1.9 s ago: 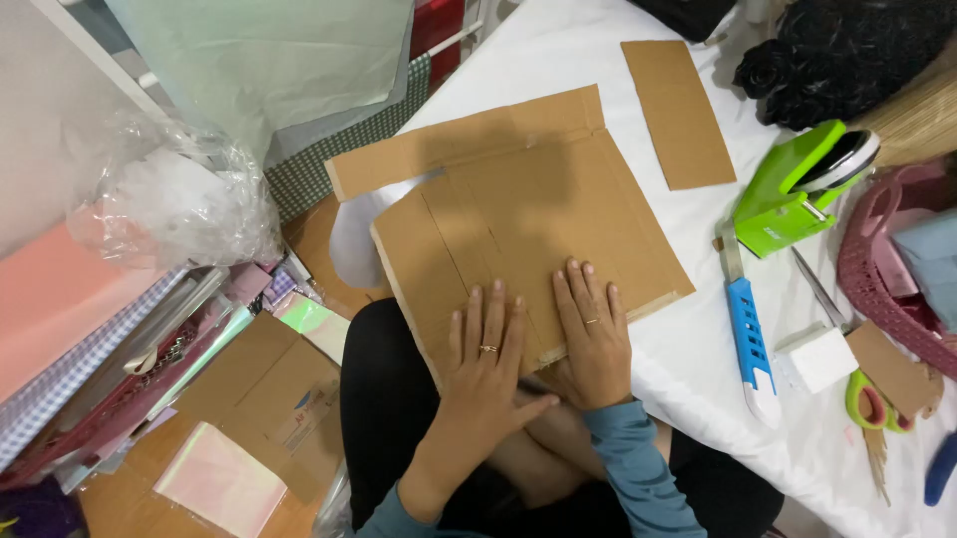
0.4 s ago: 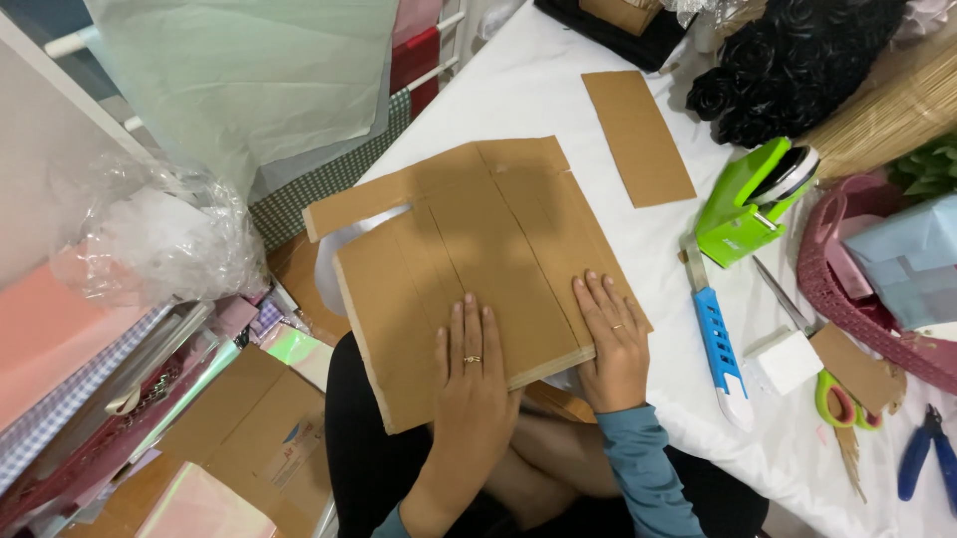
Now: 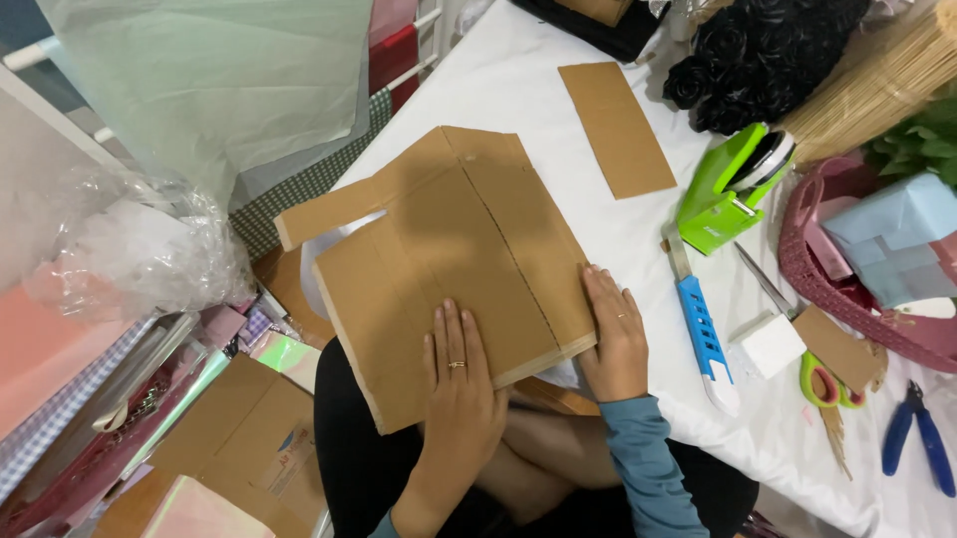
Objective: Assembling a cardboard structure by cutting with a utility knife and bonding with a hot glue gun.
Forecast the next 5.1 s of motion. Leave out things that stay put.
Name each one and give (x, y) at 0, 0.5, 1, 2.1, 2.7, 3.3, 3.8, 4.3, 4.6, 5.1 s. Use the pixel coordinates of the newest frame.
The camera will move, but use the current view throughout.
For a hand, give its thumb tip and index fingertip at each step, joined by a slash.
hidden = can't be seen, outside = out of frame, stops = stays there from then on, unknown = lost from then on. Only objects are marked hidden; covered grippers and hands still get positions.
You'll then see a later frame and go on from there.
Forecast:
large flattened cardboard sheet: (441, 269) (444, 267) (443, 276) (455, 273) (460, 274) (461, 276) (462, 276) (466, 273) (475, 259) (526, 365)
left hand: (502, 378)/(467, 313) (512, 374)/(473, 310) (538, 349)/(535, 294) (531, 362)/(533, 307) (522, 363)/(530, 311) (518, 361)/(530, 310) (518, 362)/(528, 310) (525, 375)/(527, 311) (478, 396)/(467, 331) (564, 500)/(595, 466)
right hand: (588, 328)/(587, 272) (581, 323)/(582, 271) (578, 324)/(585, 279) (593, 330)/(598, 288) (612, 327)/(628, 282) (609, 327)/(628, 282) (610, 327)/(627, 282) (606, 320)/(644, 275) (611, 352)/(625, 325) (582, 456)/(587, 422)

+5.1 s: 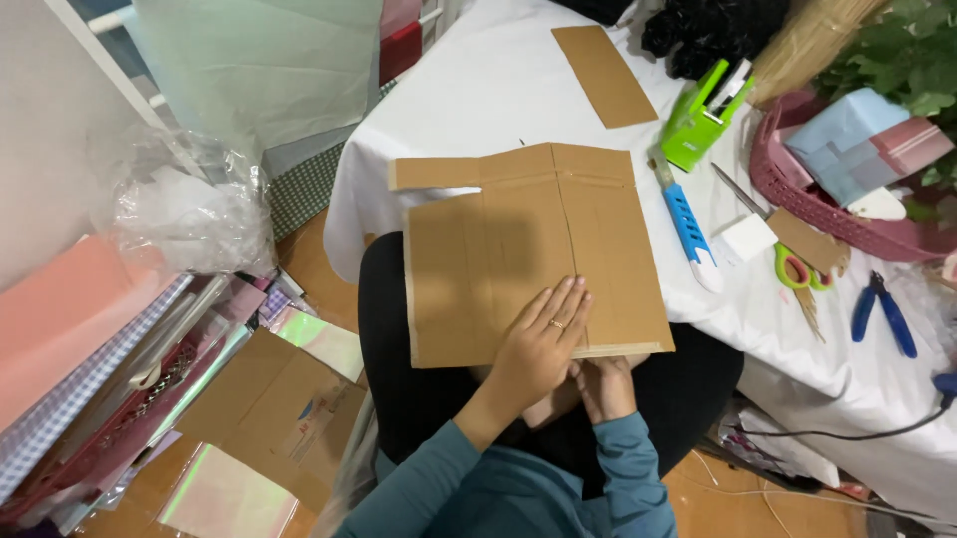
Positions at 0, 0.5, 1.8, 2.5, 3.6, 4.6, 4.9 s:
large flattened cardboard sheet: (531, 257) (526, 257) (527, 260) (525, 258) (525, 217) (506, 217) (505, 214)
blue and white utility knife: (683, 220) (683, 220) (683, 220) (677, 202) (642, 144) (595, 149) (586, 147)
left hand: (570, 335)/(593, 295) (556, 343)/(576, 314) (553, 345)/(573, 320) (537, 342)/(570, 314) (566, 182)/(571, 164) (539, 104)/(531, 111) (542, 100)/(531, 107)
right hand: (585, 353)/(588, 328) (628, 360)/(627, 339) (607, 311)/(585, 278) (670, 229)/(689, 193) (623, 165)/(632, 161) (591, 152)/(592, 154) (583, 153)/(585, 151)

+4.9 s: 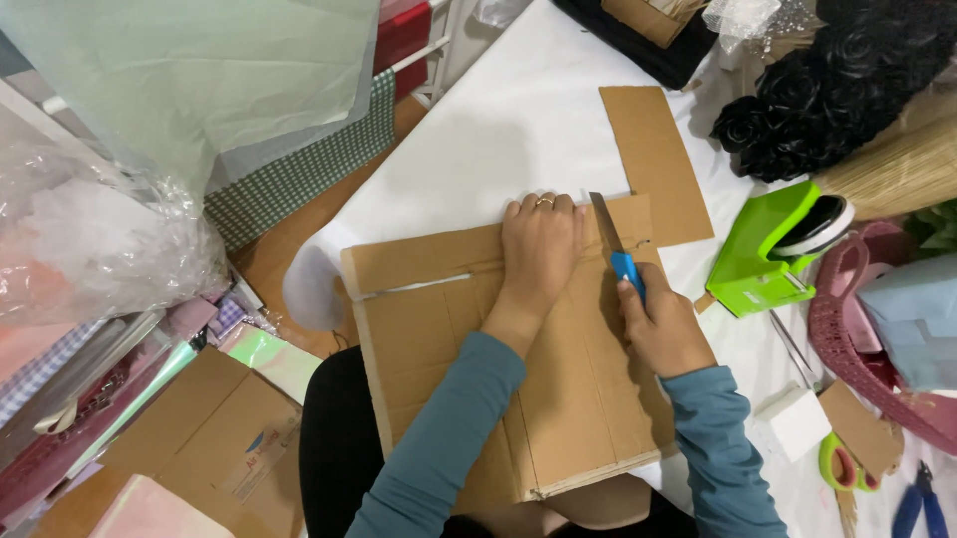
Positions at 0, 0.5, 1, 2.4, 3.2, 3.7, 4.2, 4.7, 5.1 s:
large flattened cardboard sheet: (511, 351) (506, 347) (505, 343) (501, 330) (510, 319) (511, 316) (509, 318) (519, 309) (529, 306)
blue and white utility knife: (627, 272) (627, 276) (623, 259) (614, 247) (631, 282) (612, 243) (632, 298) (648, 338) (665, 397)
left hand: (582, 210)/(566, 214) (583, 207)/(566, 215) (585, 202)/(568, 215) (591, 196)/(575, 207) (582, 191)/(571, 204) (585, 189)/(573, 198) (583, 188)/(571, 202) (584, 188)/(576, 203) (572, 187)/(574, 204)
right hand: (624, 290)/(624, 277) (623, 291)/(624, 280) (619, 271)/(631, 280) (609, 266)/(628, 275) (622, 299)/(640, 308) (605, 259)/(624, 267) (627, 316)/(645, 332) (638, 350)/(658, 368) (652, 425)/(679, 422)

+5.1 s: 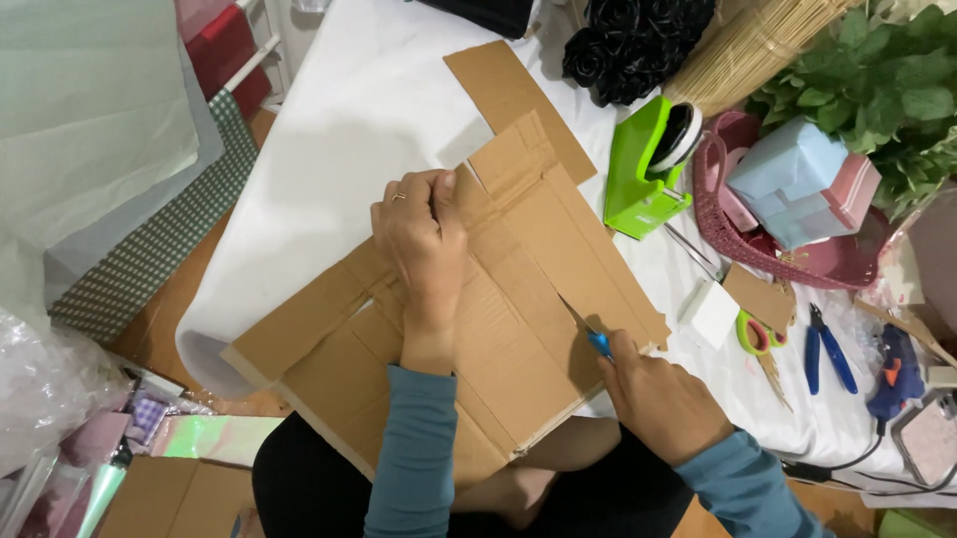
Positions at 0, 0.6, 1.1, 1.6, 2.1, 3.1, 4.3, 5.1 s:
large flattened cardboard sheet: (446, 311) (456, 318) (458, 319) (455, 325) (459, 329) (466, 332) (470, 340) (463, 356)
blue and white utility knife: (601, 345) (641, 412) (667, 443) (673, 411) (631, 397) (630, 406) (642, 437) (619, 438)
left hand: (444, 177)/(454, 192) (445, 181)/(455, 194) (444, 178)/(454, 193) (444, 180)/(452, 195) (449, 185)/(456, 195) (458, 190)/(461, 201) (450, 197)/(456, 209) (578, 397)/(561, 324)
right hand: (600, 371)/(622, 359) (641, 439)/(663, 426) (666, 470)/(687, 450) (671, 437)/(688, 428) (632, 416)/(648, 415) (635, 427)/(641, 412) (644, 462)/(658, 453) (618, 455)/(616, 422)

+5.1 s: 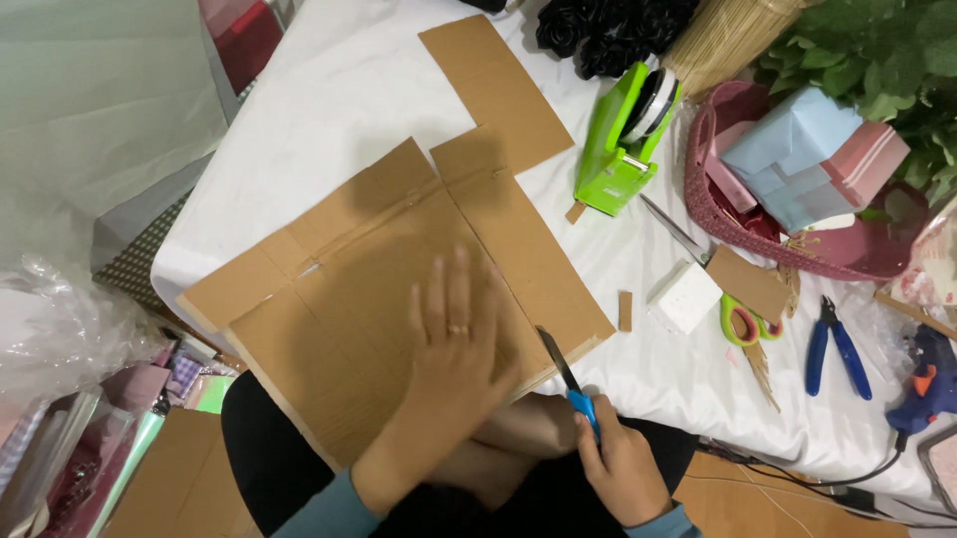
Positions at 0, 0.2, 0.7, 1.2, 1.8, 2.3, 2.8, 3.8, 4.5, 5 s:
large flattened cardboard sheet: (396, 296) (393, 313) (394, 326) (395, 326) (389, 318) (380, 319) (369, 333) (338, 349) (404, 342) (567, 337)
blue and white utility knife: (583, 407) (579, 407) (576, 419) (570, 417) (572, 390) (571, 382) (569, 394) (592, 203) (539, 199) (539, 199)
long cardboard strip with end flap: hidden hidden (519, 241) (519, 241) (519, 241) (519, 241) (519, 241) (511, 123) (489, 118) (489, 118)
left hand: (516, 349)/(491, 269) (510, 370)/(521, 327) (509, 378)/(521, 338) (507, 374)/(519, 339) (516, 373)/(522, 333) (510, 362)/(521, 324) (525, 388)/(536, 345) (464, 436)/(498, 407) (503, 454)/(534, 434) (405, 363)/(377, 305)
right hand: (579, 422)/(583, 391) (572, 422)/(579, 417) (569, 434)/(571, 411) (561, 428)/(570, 399) (562, 402)/(573, 394) (564, 396)/(571, 385) (558, 413)/(572, 404) (546, 234)/(599, 198) (507, 247)/(499, 222) (667, 320)/(667, 264)

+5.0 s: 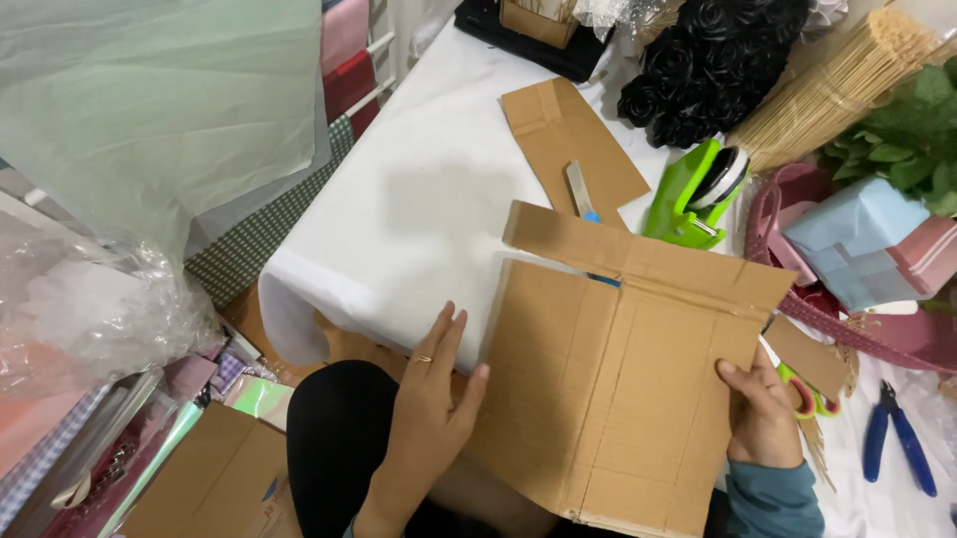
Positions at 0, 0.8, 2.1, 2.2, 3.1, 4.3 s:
large flattened cardboard sheet: (621, 374) (640, 279) (531, 417) (533, 415) (531, 421) (525, 419)
left hand: (482, 370)/(464, 315) outside/(654, 373) (603, 361)/(613, 332) (612, 380)/(620, 338) (613, 355)/(637, 321) (613, 358)/(641, 342)
right hand: (724, 368)/(725, 316) (605, 456)/(654, 388) (654, 361)/(646, 352) (655, 360)/(643, 337) (632, 377)/(630, 347) (681, 478)/(666, 497)

